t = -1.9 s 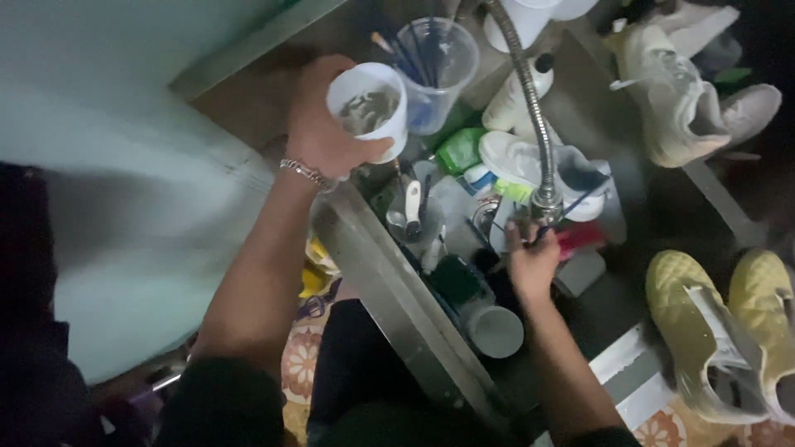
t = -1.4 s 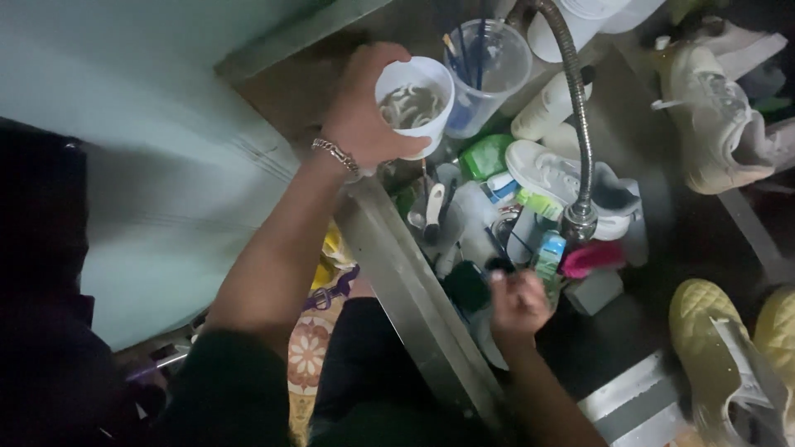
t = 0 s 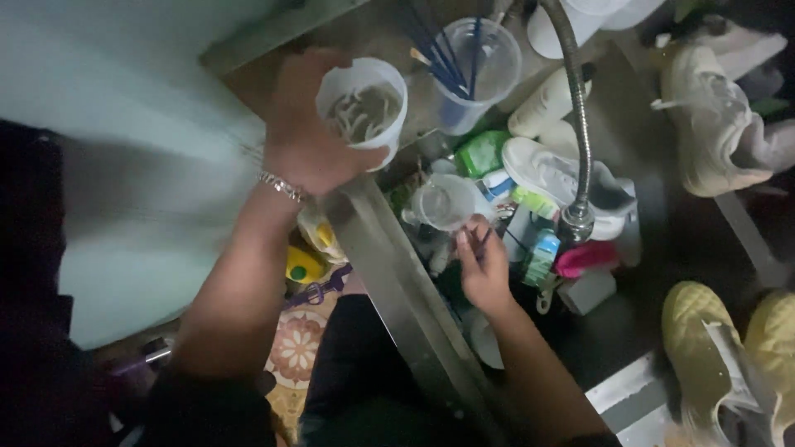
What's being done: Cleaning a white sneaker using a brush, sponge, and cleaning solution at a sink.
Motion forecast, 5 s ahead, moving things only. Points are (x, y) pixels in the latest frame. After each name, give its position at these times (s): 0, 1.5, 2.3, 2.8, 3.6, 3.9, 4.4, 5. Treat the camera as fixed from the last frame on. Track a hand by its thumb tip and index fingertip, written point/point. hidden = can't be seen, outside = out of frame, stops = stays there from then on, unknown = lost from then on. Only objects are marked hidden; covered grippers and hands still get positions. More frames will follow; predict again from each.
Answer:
white plastic cup: (363, 109) (321, 191) (294, 209) (287, 213) (312, 177) (365, 243) (497, 328) (517, 299)
dark blue paintbrush: (479, 241) (415, 124) (533, 184) (526, 175) (550, 306) (675, 420) (608, 416) (560, 320)
small clear measuring jug: (445, 204) (367, 116) stops
bunch of white shoelaces: (363, 113) (321, 194) (303, 206) (297, 211) (313, 183) (363, 248) (489, 323) (506, 298)
left hand: (384, 149)/(345, 64) (348, 214)/(266, 186) (360, 275)/(340, 265) (370, 281)/(338, 255) (350, 217)/(281, 186) (389, 252)/(353, 235) (502, 338)/(485, 291) (520, 297)/(515, 260)
right hand: (461, 233)/(452, 236) (390, 122)/(399, 124) (530, 183)/(524, 180) (522, 173)/(516, 170) (526, 293)/(524, 290) (666, 392)/(670, 400) (572, 382)/(573, 383) (564, 309)/(551, 303)

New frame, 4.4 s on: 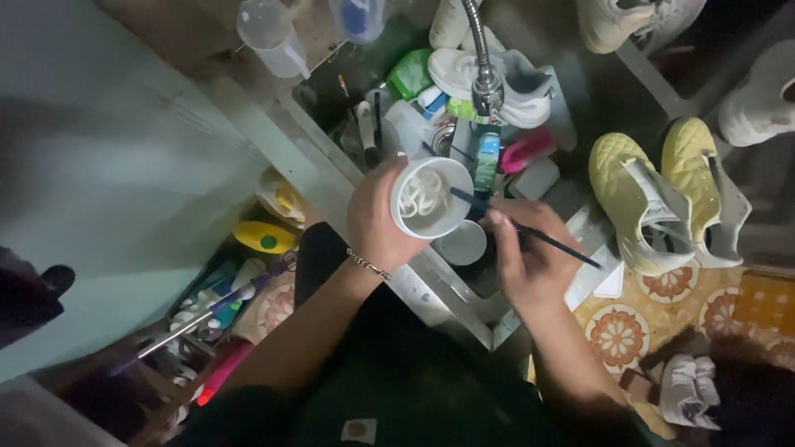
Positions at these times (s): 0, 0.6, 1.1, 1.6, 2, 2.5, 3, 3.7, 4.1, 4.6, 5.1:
white plastic cup: (430, 197) (449, 175) (435, 156) (432, 146) (427, 133) (437, 142) (428, 142) (425, 139) (430, 144) stops
dark blue paintbrush: (524, 228) (494, 190) (507, 190) (536, 192) (565, 188) (522, 206) (442, 172) (499, 184) (474, 199) (457, 180) (479, 193)
bunch of white shoelaces: (422, 195) (433, 187) (434, 168) (460, 167) (469, 159) (439, 154) (448, 154) (445, 155) (447, 153) (450, 147) (448, 155)
left hand: (440, 210)/(408, 161) (454, 177)/(435, 135) (438, 172)/(414, 126) (433, 164)/(417, 114) (431, 152)/(410, 106) (433, 160)/(413, 106) (428, 175)/(414, 113) (425, 168)/(409, 115) (427, 170)/(416, 118) (430, 155)/(420, 117) (427, 167)/(417, 118)
right hand: (491, 211)/(493, 212) (495, 179)/(484, 178) (513, 183)/(502, 183) (544, 184)/(537, 181) (584, 182)/(579, 184) (498, 183)/(501, 187) (433, 177)/(437, 172) (490, 194)/(484, 176) (451, 176)/(449, 171) (447, 204)/(448, 178) (478, 206)/(471, 190)

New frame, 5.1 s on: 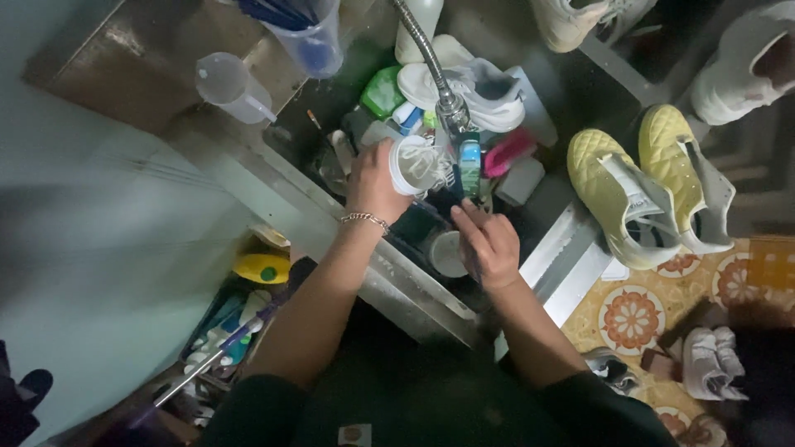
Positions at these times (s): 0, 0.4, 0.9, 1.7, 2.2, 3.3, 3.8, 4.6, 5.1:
white plastic cup: (414, 165) (420, 168) (413, 164) (409, 162) (415, 166) (328, 161) (193, 130) (217, 85) (218, 75)
dark blue paintbrush: (461, 211) (440, 207) (440, 219) (487, 214) (447, 209) (523, 229) (455, 195) (300, 73) (349, 84)
left hand: (410, 187)/(392, 141) (419, 191)/(403, 143) (410, 190)/(394, 142) (410, 187)/(388, 144) (414, 191)/(395, 143) (359, 183)/(294, 152) (235, 126)/(155, 131) (252, 98)/(184, 87) (266, 100)/(176, 105)
right hand: (462, 224)/(453, 210) (428, 200)/(431, 191) (429, 218)/(424, 210) (474, 203)/(467, 197) (439, 220)/(435, 199) (513, 218)/(514, 214) (435, 181)/(434, 188) (292, 84)/(305, 76) (289, 80)/(268, 66)

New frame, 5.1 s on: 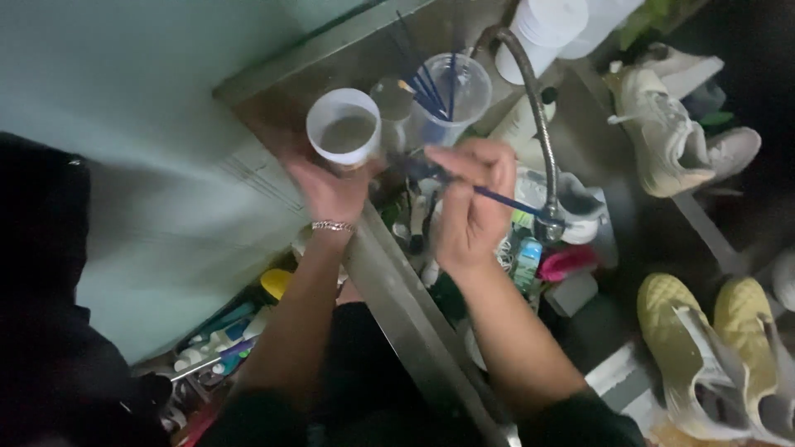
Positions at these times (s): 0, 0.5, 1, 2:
dark blue paintbrush: (491, 195) (307, 160) stops
white sneaker: (559, 205) (559, 205) (547, 199) (508, 267)
left hand: (375, 160)/(300, 142) (424, 264)/(411, 247) (492, 257)/(489, 242) (514, 276)/(485, 234)
right hand: (450, 183)/(427, 160) (410, 222)/(434, 184) (546, 222)/(552, 209) (517, 286)/(511, 289)

